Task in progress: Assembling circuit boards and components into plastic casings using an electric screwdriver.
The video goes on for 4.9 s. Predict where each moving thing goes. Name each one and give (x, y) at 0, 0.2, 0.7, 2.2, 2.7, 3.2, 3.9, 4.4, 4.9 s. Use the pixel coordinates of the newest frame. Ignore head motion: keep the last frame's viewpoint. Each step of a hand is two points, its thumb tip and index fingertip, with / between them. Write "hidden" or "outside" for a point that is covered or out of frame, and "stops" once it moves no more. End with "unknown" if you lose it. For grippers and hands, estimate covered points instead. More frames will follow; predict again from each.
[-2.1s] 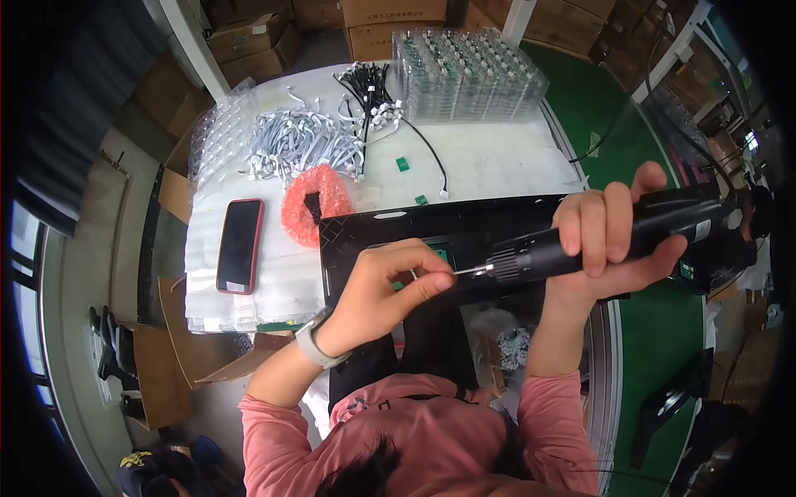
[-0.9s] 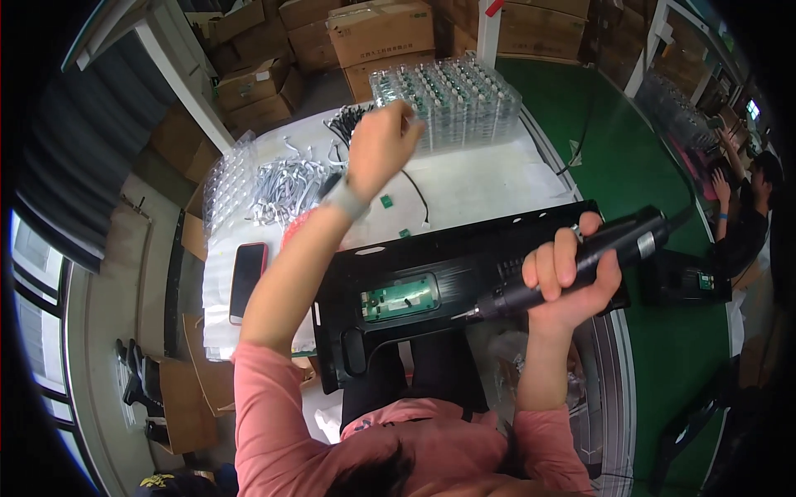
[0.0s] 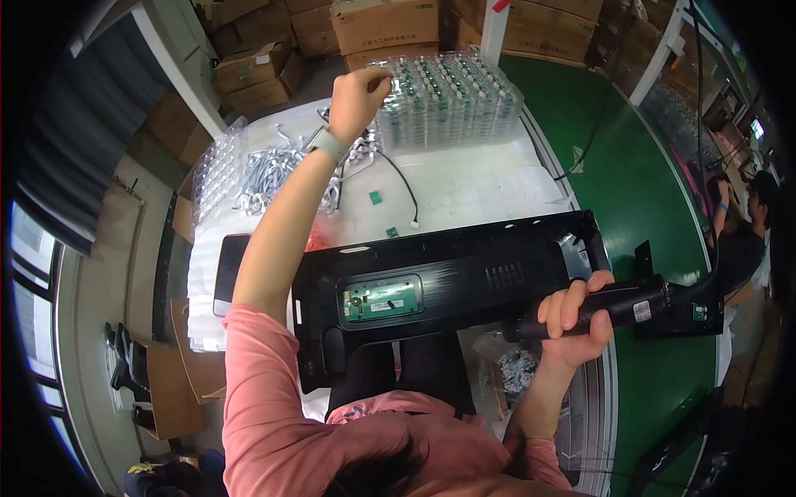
black electric screwdriver: (592, 311) (570, 303) (469, 280) (391, 236) (389, 238) (367, 227) (361, 225) (472, 182) (483, 183)
small green circuit board: (389, 77) (343, 140) (329, 253) (372, 278) stops
left hand: (394, 84)/(389, 80) (341, 139)/(341, 142) (322, 253)/(328, 247) (367, 266)/(369, 264) (368, 268)/(371, 266) (373, 264)/(386, 247) (368, 268)/(382, 255) (334, 166)/(335, 162) (281, 139)/(276, 139)
right hand: (607, 317)/(593, 282) (592, 306)/(573, 270) (483, 270)/(456, 232) (375, 254)/(367, 214) (355, 258)/(364, 217) (329, 254)/(337, 223) (322, 268)/(323, 227) (466, 195)/(468, 172) (434, 199)/(431, 176)

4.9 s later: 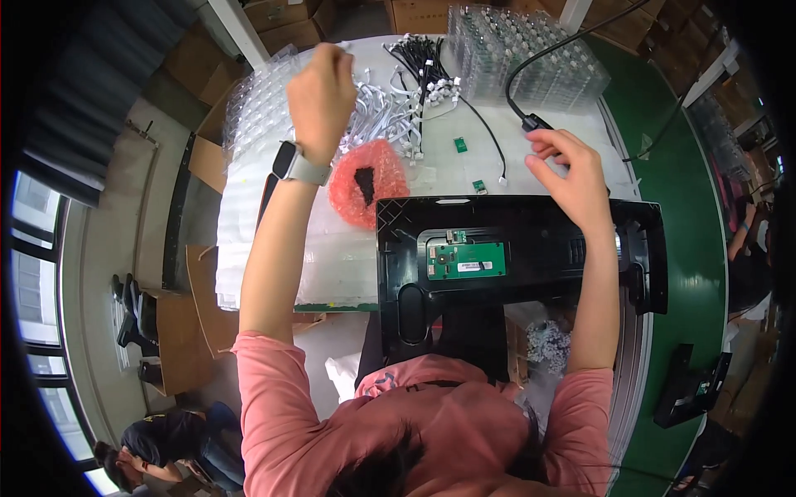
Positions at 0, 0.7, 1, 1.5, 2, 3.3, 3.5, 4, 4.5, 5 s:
black plastic casing with green board: (525, 251) (525, 251) (525, 251) (525, 251) (526, 233) (546, 253) (546, 253) (522, 247) (522, 247) (521, 235)
short white ribbon cable: (345, 50) (387, 171) (452, 202) (445, 255) (442, 248) (445, 243) (436, 244) (424, 240) stops
left hand: (358, 68)/(351, 68) (385, 121)/(369, 122) (428, 189)/(442, 176) (424, 249)/(430, 245) (415, 252)/(417, 247) (434, 235)/(454, 226) (435, 234)/(449, 224) (423, 194)/(424, 190) (440, 211)/(438, 200) (437, 201)/(439, 194)
right hand: (533, 161)/(532, 136) (424, 189)/(404, 191) (467, 190)/(455, 204) (467, 260)/(476, 257) (490, 243)/(498, 234) (469, 236)/(466, 226) (468, 233)/(463, 226) (458, 234)/(457, 228) (452, 236)/(452, 228) (486, 266)/(495, 263)

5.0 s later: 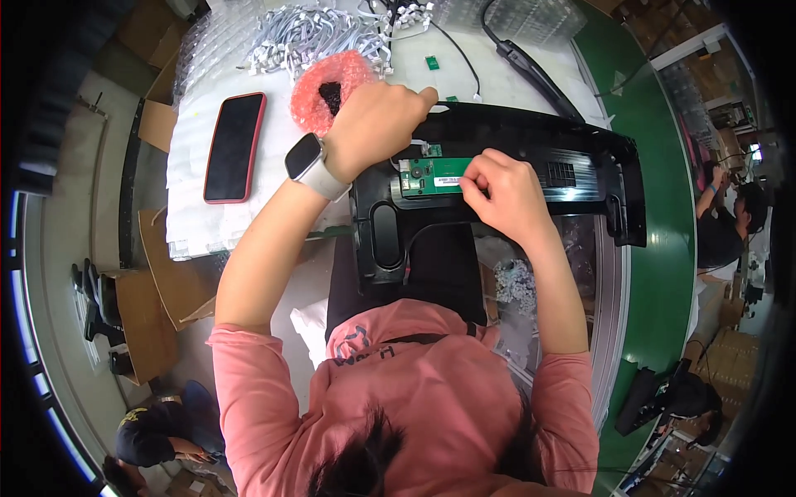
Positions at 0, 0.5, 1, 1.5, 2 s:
black plastic casing with green board: (505, 147) (506, 165) (508, 165) (505, 158) (522, 167)
thin black strip: (461, 181) (477, 210) hidden hidden hidden
left hand: (412, 113)/(414, 106) (410, 112)/(413, 105) (399, 114)/(413, 102) (415, 113)/(409, 104) (331, 153)/(318, 134)
right hand: (466, 181)/(476, 178) (486, 228)/(498, 236) (508, 221)/(507, 213) (477, 201)/(486, 194) (536, 272)/(532, 253)

